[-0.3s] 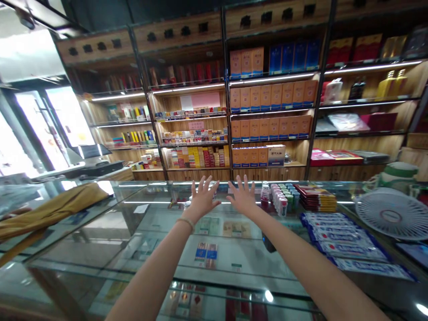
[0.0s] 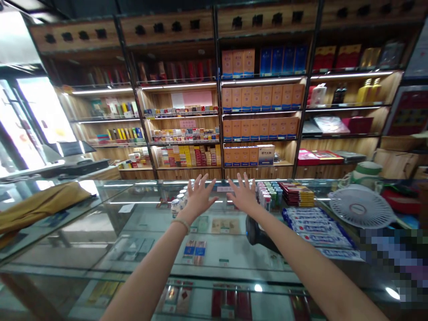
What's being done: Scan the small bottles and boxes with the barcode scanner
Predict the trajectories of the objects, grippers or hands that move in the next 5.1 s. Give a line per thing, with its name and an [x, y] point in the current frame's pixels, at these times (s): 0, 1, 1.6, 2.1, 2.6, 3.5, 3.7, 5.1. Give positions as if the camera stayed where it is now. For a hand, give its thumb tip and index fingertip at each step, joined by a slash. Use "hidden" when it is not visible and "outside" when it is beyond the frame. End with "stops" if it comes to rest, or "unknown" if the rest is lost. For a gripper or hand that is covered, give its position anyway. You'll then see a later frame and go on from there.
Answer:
small white-capped bottle with purple label: hidden [251, 189] [251, 189] [251, 189] [250, 194] [245, 194] [244, 194] [239, 191]
left hand: [216, 198]/[215, 181] [242, 186]/[240, 173] [248, 190]/[245, 181] [249, 192]/[249, 189] [248, 196]/[247, 196] [243, 198]/[241, 195] [247, 201]/[240, 195] [236, 192]/[236, 190]
right hand: [228, 194]/[229, 180] [256, 183]/[257, 173] [250, 183]/[255, 182] [247, 184]/[253, 183] [248, 189]/[252, 190] [246, 187]/[247, 187] [246, 185]/[250, 187] [245, 193]/[247, 182]

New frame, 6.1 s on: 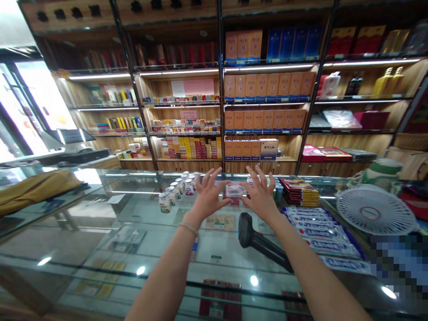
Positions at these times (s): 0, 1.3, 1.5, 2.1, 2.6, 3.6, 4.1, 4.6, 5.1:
small white-capped bottle with purple label: [233, 190] [233, 190] [233, 191] [231, 190] [230, 189] [230, 188] [229, 186] [238, 183] [242, 183]
black handheld barcode scanner: [258, 241] [253, 236] [253, 236] [258, 231] [258, 224] [254, 234] [257, 243] stops
left hand: [230, 200]/[229, 183] [228, 196]/[228, 186] [228, 196]/[228, 186] [227, 195]/[226, 185] [228, 194]/[225, 184] [227, 193]/[225, 184] [226, 192]/[223, 182] [232, 188]/[234, 190] [233, 188]/[236, 184]
right hand: [242, 195]/[240, 185] [248, 244]/[255, 225] [252, 243]/[256, 234] [259, 245]/[258, 223] [263, 234]/[262, 225] [249, 237]/[257, 219] [241, 193]/[240, 188] [244, 187]/[244, 183] [244, 186]/[246, 183]

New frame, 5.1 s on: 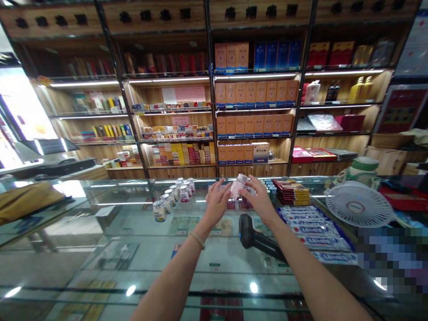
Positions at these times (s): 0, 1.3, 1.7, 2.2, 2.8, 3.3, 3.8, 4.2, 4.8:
small white-capped bottle with purple label: [237, 186] [216, 184] [186, 199] [180, 215] [181, 217] [180, 212] [180, 203] [181, 201] [180, 197]
left hand: [229, 192]/[231, 188] [211, 194]/[211, 191] [179, 210]/[178, 209] [174, 226]/[174, 225] [172, 224]/[174, 208] [171, 218]/[176, 206] [170, 210]/[177, 200] [170, 207]/[177, 197] [179, 201]/[184, 183]
right hand: [240, 190]/[241, 186] [222, 185]/[222, 185] [192, 200]/[192, 200] [187, 218]/[186, 217] [186, 225]/[190, 210] [184, 220]/[186, 213] [185, 211]/[187, 206] [184, 208]/[187, 203] [190, 200]/[196, 184]

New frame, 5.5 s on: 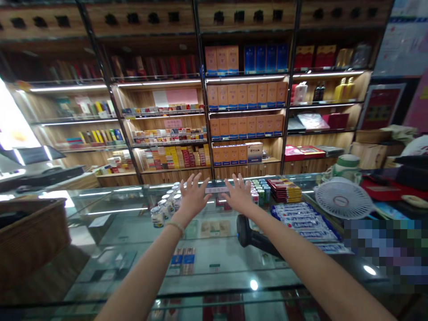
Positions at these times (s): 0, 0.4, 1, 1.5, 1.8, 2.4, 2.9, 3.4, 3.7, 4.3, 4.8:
small white-capped bottle with purple label: [241, 188] [241, 188] [241, 188] [241, 188] [240, 184] [239, 180] [244, 184] [245, 193] stops
left hand: [208, 194]/[209, 180] [225, 188]/[224, 176] [235, 180]/[231, 171] [239, 184]/[234, 178] [239, 186]/[237, 183] [237, 180]/[236, 180] [241, 184]/[239, 184] [241, 193]/[241, 193] [241, 192]/[242, 194] [253, 206]/[248, 190] [245, 199]/[245, 191]
right hand: [222, 194]/[226, 180] [240, 184]/[243, 173] [247, 175]/[249, 169] [243, 177]/[242, 174] [242, 178]/[241, 177] [241, 175]/[239, 173] [249, 184]/[247, 178] [251, 193]/[249, 191] [250, 194]/[247, 192] [253, 190]/[254, 190] [258, 194]/[254, 184]

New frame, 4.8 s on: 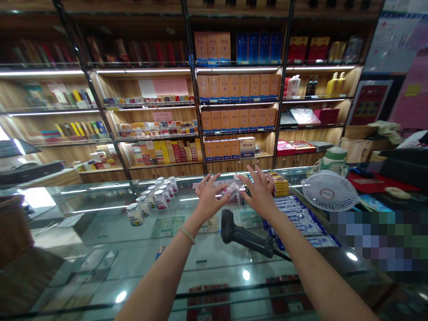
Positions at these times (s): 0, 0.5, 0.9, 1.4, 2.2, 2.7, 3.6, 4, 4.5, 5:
small white-capped bottle with purple label: [232, 190] [232, 190] [231, 190] [228, 192] [225, 192] [226, 191] [224, 191] [224, 190] [223, 190] [220, 179]
black handheld barcode scanner: [242, 236] [242, 236] [242, 236] [242, 236] [238, 228] [252, 221] [238, 226] [234, 231] [241, 237] [241, 237]
left hand: [230, 195]/[230, 187] [231, 199]/[227, 183] [226, 199]/[227, 187] [225, 198]/[223, 188] [223, 198]/[221, 187] [223, 196]/[221, 188] [222, 196]/[219, 187] [221, 196]/[219, 187] [220, 195]/[218, 186] [216, 186]/[213, 182]
right hand: [243, 190]/[239, 178] [242, 193]/[240, 184] [241, 195]/[239, 186] [241, 207]/[238, 192] [239, 236]/[237, 225] [255, 235]/[256, 221] [237, 233]/[241, 221] [230, 243]/[236, 225] [235, 201]/[239, 190] [230, 183]/[227, 179]

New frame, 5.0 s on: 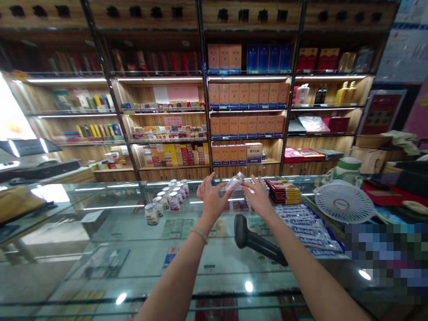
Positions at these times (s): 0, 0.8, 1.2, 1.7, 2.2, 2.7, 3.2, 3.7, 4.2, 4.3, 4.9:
small white-capped bottle with purple label: [235, 183] [240, 185] [242, 185] [244, 183] [231, 184] [190, 195] [170, 207] [170, 212] stops
left hand: [230, 189]/[227, 185] [234, 191]/[235, 194] [240, 196]/[237, 188] [239, 192]/[239, 188] [224, 194]/[224, 191] [182, 205]/[182, 204] [162, 221]/[163, 219] [160, 226]/[164, 224] [159, 222]/[163, 211] [159, 222]/[164, 208] [160, 219]/[165, 206]
right hand: [244, 188]/[241, 184] [243, 188]/[242, 186] [243, 188]/[245, 185] [250, 184]/[250, 186] [236, 185]/[237, 188] [195, 198]/[196, 200] [177, 211]/[177, 213] [175, 218]/[177, 220] [173, 217]/[175, 217] [174, 218]/[175, 217] [176, 220]/[175, 219]

